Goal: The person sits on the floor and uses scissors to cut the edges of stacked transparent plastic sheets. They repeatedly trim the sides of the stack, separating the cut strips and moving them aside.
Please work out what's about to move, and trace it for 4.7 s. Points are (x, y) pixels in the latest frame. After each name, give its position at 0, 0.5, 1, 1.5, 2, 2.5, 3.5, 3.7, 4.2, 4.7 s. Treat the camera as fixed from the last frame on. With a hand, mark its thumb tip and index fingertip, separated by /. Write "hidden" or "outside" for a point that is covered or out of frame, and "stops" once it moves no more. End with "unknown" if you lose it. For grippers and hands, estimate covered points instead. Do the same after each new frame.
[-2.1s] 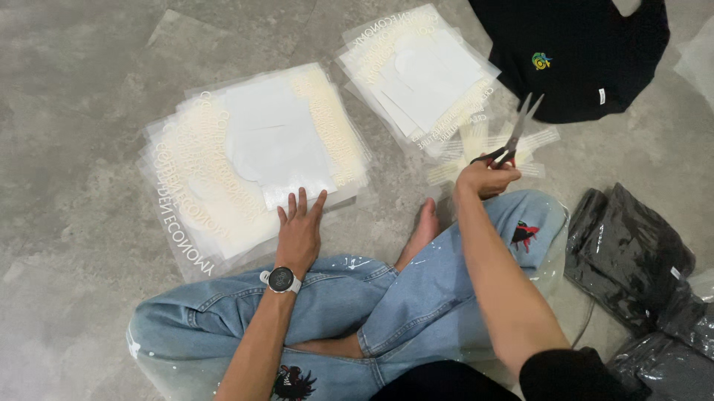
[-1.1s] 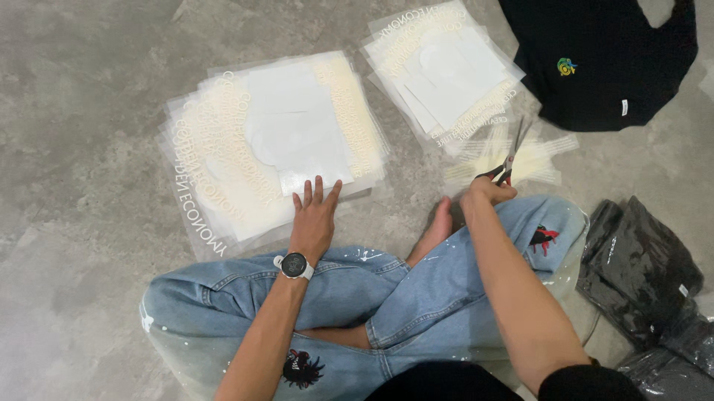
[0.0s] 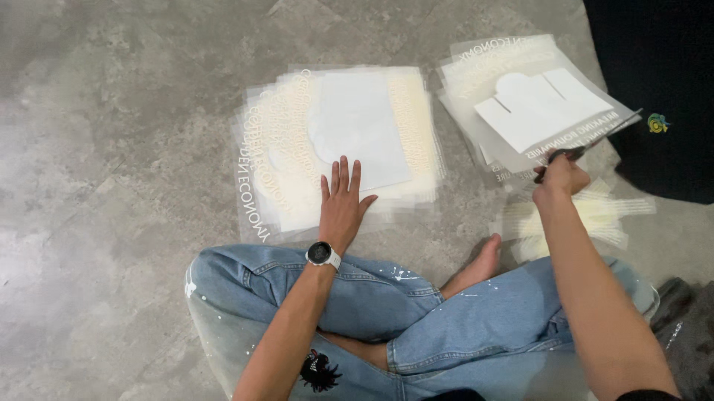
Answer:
black-handled scissors: (582, 149) (550, 146) (459, 146) (473, 164) (427, 168) (421, 239) (405, 221) (406, 213) (409, 206) (407, 203)
printed transparent plastic sheet: (538, 108) (545, 132) stops
printed transparent plastic sheet: (351, 131) (351, 131) (352, 131) (366, 144) (322, 150) (314, 154) (320, 154) stops
left hand: (377, 196)/(358, 161) (374, 196)/(357, 164) (368, 186)/(356, 163) (377, 212)/(376, 165) (361, 209)/(376, 176) (358, 209)/(382, 178) (361, 211)/(392, 185) stops
right hand: (550, 151)/(552, 159) (524, 157)/(521, 155) (439, 164)/(445, 167) (446, 173)/(454, 181) (407, 183)/(412, 185) (419, 240)/(416, 271) (400, 227)/(403, 249) (399, 216)/(403, 240) (402, 204)/(406, 228) (398, 207)/(404, 226)

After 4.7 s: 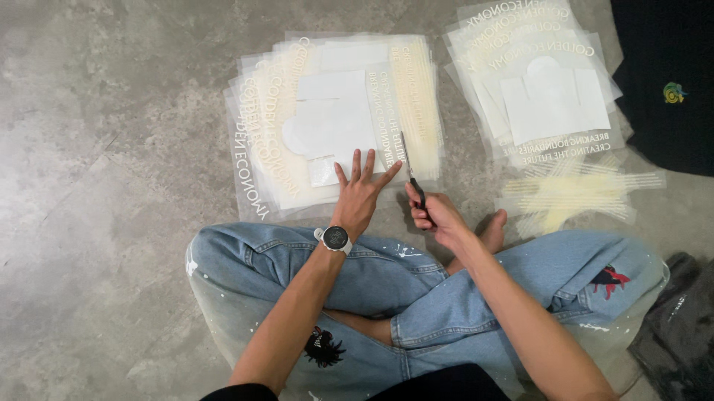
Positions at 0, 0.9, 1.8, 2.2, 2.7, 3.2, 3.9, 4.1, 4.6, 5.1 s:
black-handled scissors: (412, 178) (410, 154) (411, 136) (410, 135) (409, 124) (411, 109) (447, 132) (439, 146) (428, 123) (421, 98)
printed transparent plastic sheet: (327, 128) (331, 130) (338, 131) (338, 133) (340, 134) (345, 136) (351, 136) (349, 135) stops
left hand: (368, 190)/(401, 162) (370, 191)/(403, 163) (373, 192)/(408, 165) (374, 193)/(408, 163) (375, 196)/(410, 166) (376, 197)/(413, 169) (380, 191)/(411, 163) (381, 181)/(397, 152) (376, 183)/(396, 151) (370, 178)/(388, 146)
right hand: (403, 182)/(409, 201) (403, 151)/(408, 173) (403, 130)/(411, 158) (401, 132)/(412, 158) (399, 120)/(409, 147) (403, 104)/(410, 135) (434, 118)/(437, 143) (430, 145)/(429, 171) (422, 120)/(425, 150) (410, 99)/(419, 124)

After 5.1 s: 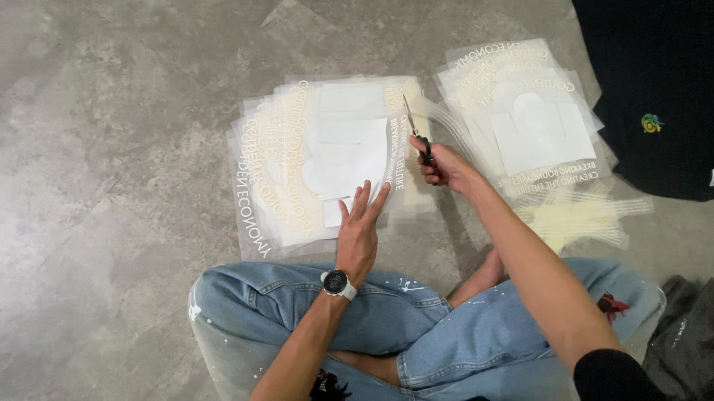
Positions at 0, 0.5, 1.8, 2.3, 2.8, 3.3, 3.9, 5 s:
black-handled scissors: (416, 135) (448, 131) (620, 197) (524, 188) (478, 125) (573, 165) (470, 175) (416, 255)
printed transparent plastic sheet: (345, 170) (347, 173) (349, 175) (349, 175) (392, 149) (535, 129) (534, 135) (534, 135)
printed transparent plastic sheet: hidden hidden hidden hidden hidden (344, 135) (343, 134) (321, 148)
thin translucent plastic strip: (446, 119) (447, 131) (620, 154) hidden hidden hidden hidden hidden
left hand: (370, 213)/(387, 183) (373, 217)/(391, 186) (384, 220)/(398, 192) (384, 220)/(405, 194) (405, 229)/(406, 188) (381, 211)/(363, 174) (376, 200)/(373, 180) (370, 216)/(387, 184)
right hand: (406, 136)/(415, 159) (431, 141)/(440, 155) (588, 195)/(593, 200) (502, 172)/(497, 185) (457, 150)/(463, 147) (542, 172)/(542, 176) (443, 179)/(447, 192) (404, 267)/(411, 287)

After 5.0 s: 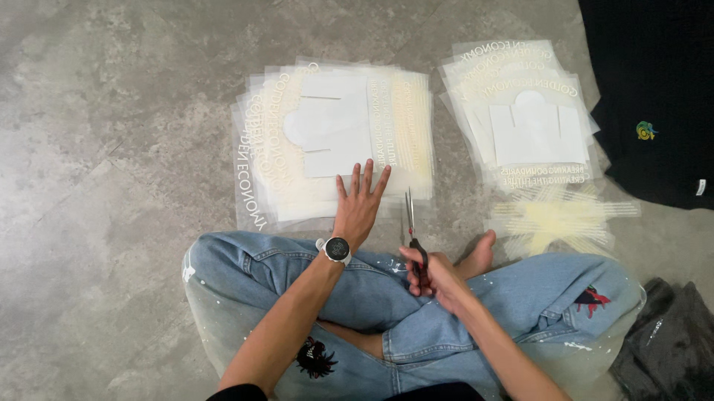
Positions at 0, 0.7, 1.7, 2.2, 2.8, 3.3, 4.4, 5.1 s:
black-handled scissors: (413, 236) (404, 216) (408, 199) (408, 200) (407, 189) (406, 180) (407, 160) (406, 148)
printed transparent plastic sheet: (327, 127) (327, 130) (332, 131) (330, 134) (329, 135) (331, 137) (335, 142) (338, 141)
left hand: (370, 198)/(389, 167) (373, 202)/(397, 173) (376, 206)/(398, 176) (375, 208)/(398, 178) (372, 211)/(398, 180) (372, 215)/(398, 181) (373, 218)/(405, 184) (375, 217)/(406, 183)
right hand: (400, 247)/(406, 268) (390, 222)/(398, 245) (397, 196)/(401, 223) (396, 199)/(403, 224) (398, 191)/(404, 213) (396, 182)/(403, 206) (391, 159)/(406, 180) (392, 147)/(407, 171)

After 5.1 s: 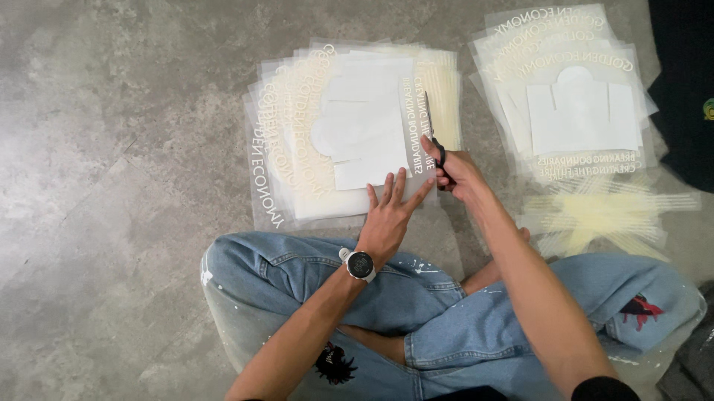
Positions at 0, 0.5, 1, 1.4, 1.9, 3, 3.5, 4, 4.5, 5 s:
black-handled scissors: (433, 138) (433, 130) (435, 119) (435, 107) (453, 111) (617, 225) (501, 151) (636, 117) (618, 157) (486, 143)
printed transparent plastic sheet: (358, 133) (361, 132) (364, 134) (365, 136) (367, 136) (371, 140) (406, 150) (555, 83) (574, 104) (576, 107)
thin translucent plastic strip: hidden hidden hidden hidden (456, 88) (588, 205) hidden hidden hidden hidden
left hand: (398, 213)/(432, 178) (401, 212)/(435, 179) (403, 214)/(438, 182) (405, 217)/(441, 185) (399, 216)/(435, 181) (395, 192)/(415, 163) (418, 206)/(458, 191) (407, 193)/(399, 149) (405, 190)/(393, 153) (405, 182)/(401, 162)
right hand: (416, 137)/(433, 163) (416, 127)/(433, 153) (416, 114)/(432, 142) (416, 105)/(434, 130) (432, 103)/(448, 129) (586, 209)/(585, 223) (470, 142)/(473, 159) (580, 117)/(591, 125) (580, 151)/(583, 166) (472, 162)/(485, 164)

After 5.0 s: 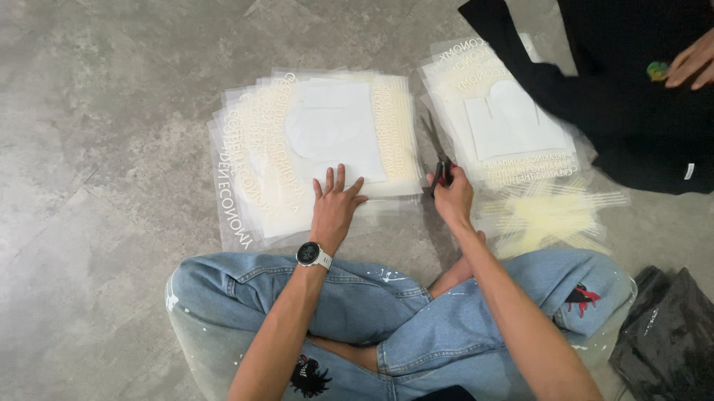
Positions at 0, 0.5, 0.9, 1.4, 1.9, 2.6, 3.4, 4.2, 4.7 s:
black-handled scissors: (441, 157) (443, 154) (459, 169) (431, 191) (394, 226) (393, 224) (392, 212) (394, 199) (396, 195)
printed transparent plastic sheet: (330, 131) (332, 133) (334, 146) (305, 152) (307, 155) (308, 156) (311, 157) (315, 161) (318, 167)
left hand: (368, 196)/(364, 178) (377, 209)/(370, 173) (349, 195)/(370, 166) (354, 208)/(371, 183) (361, 203)/(374, 184) (358, 207)/(375, 188) (362, 212)/(380, 195) (368, 214)/(386, 197) (371, 217)/(389, 203)
right hand: (430, 175)/(441, 177) (417, 174)/(429, 176) (424, 181)/(437, 182) (409, 192)/(415, 211) (385, 236)/(390, 256) (382, 232)/(390, 252) (384, 210)/(390, 233) (384, 201)/(390, 221) (383, 193)/(392, 213)

